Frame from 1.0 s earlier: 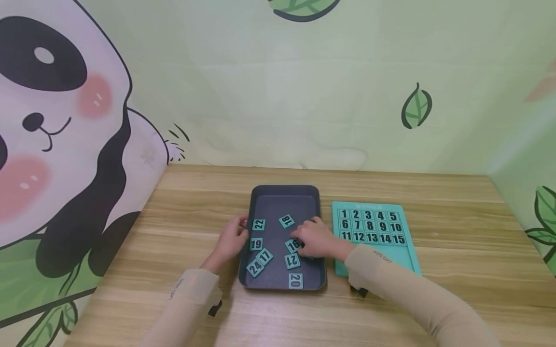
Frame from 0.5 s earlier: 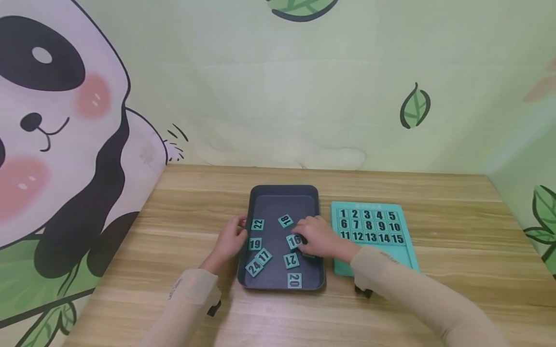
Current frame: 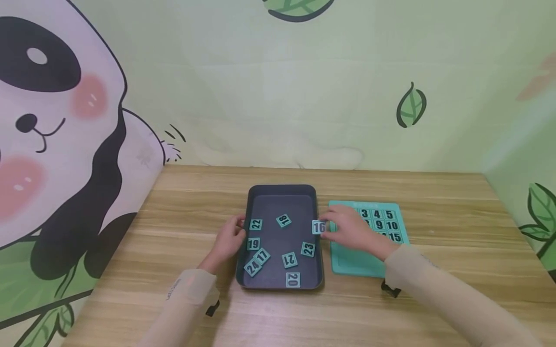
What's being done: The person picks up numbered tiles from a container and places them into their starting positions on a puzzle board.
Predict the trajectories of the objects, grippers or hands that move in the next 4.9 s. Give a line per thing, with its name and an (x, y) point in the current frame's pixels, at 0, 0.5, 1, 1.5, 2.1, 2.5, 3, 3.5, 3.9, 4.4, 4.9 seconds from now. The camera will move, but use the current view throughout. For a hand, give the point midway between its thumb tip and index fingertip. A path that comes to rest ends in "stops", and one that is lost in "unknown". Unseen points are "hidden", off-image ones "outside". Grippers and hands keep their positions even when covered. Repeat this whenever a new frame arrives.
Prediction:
teal tile number 16: (319, 227) (346, 234) (345, 244) stops
right hand: (313, 224) (336, 231) (337, 240) (336, 242) (329, 232) (314, 226) (286, 237) (280, 246) (280, 252) (272, 254) (260, 254)

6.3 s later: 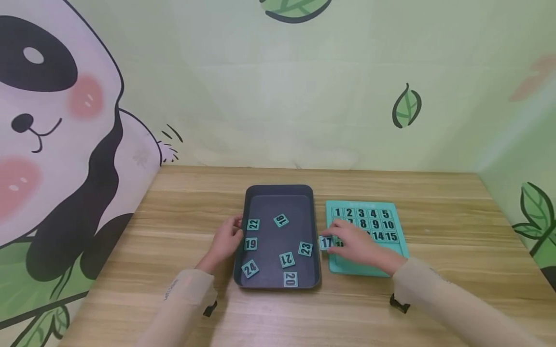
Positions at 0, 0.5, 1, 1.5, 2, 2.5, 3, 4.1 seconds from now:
teal tile number 17: (326, 243) (354, 246) (354, 246) hidden hidden hidden hidden hidden
right hand: (317, 238) (343, 241) (343, 241) (329, 232) (300, 220) (280, 215) (277, 220) (282, 224)

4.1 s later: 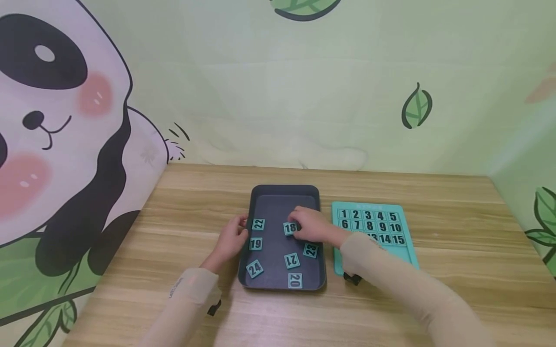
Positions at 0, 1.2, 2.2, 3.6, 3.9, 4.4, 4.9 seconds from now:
teal tile number 18: (290, 228) (373, 243) (373, 249) hidden (374, 249) stops
right hand: (287, 224) (363, 238) (360, 241) (271, 230) (257, 229) (253, 237) (259, 238)

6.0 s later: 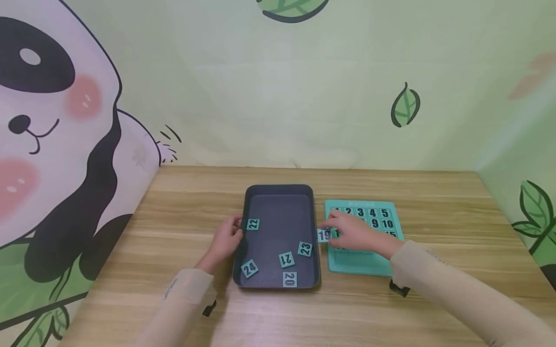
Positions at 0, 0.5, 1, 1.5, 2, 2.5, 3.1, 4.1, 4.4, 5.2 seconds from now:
teal tile number 19: (324, 235) (363, 237) (379, 242) (382, 246) stops
teal tile number 20: (289, 280) (289, 280) (289, 280) (289, 280) (289, 280) (289, 280) (289, 280) (286, 277) (284, 272) (288, 266)
right hand: (317, 230) (353, 232) (368, 237) (370, 240) (366, 239) (340, 238) (298, 254) (283, 265) (279, 259) (283, 257)

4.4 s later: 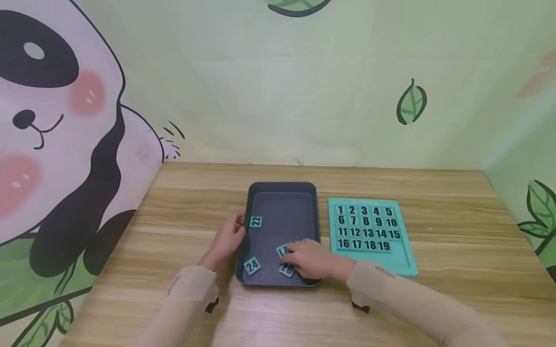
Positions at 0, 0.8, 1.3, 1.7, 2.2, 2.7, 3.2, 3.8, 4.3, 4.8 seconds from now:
teal tile number 20: (287, 270) (291, 264) (320, 245) (356, 237) (382, 235) (397, 243) stops
right hand: (282, 257) (286, 255) (312, 240) (346, 232) (370, 231) (383, 236) (385, 239) (379, 235) (345, 235) (311, 238)

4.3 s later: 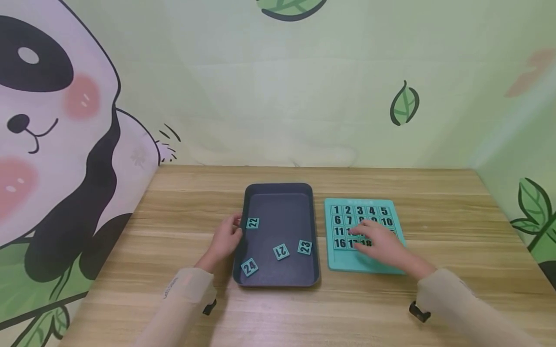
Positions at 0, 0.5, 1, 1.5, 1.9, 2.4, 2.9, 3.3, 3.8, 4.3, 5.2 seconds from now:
teal tile number 21: (281, 252) (281, 252) (281, 252) (281, 252) (278, 250) (275, 249) (275, 249) (276, 249) (290, 245) (325, 239) (344, 256)
right hand: (342, 235) (307, 238) (283, 244) (275, 245) (271, 243) (272, 239) (270, 243) (273, 243) (286, 239) (317, 235) (334, 251)

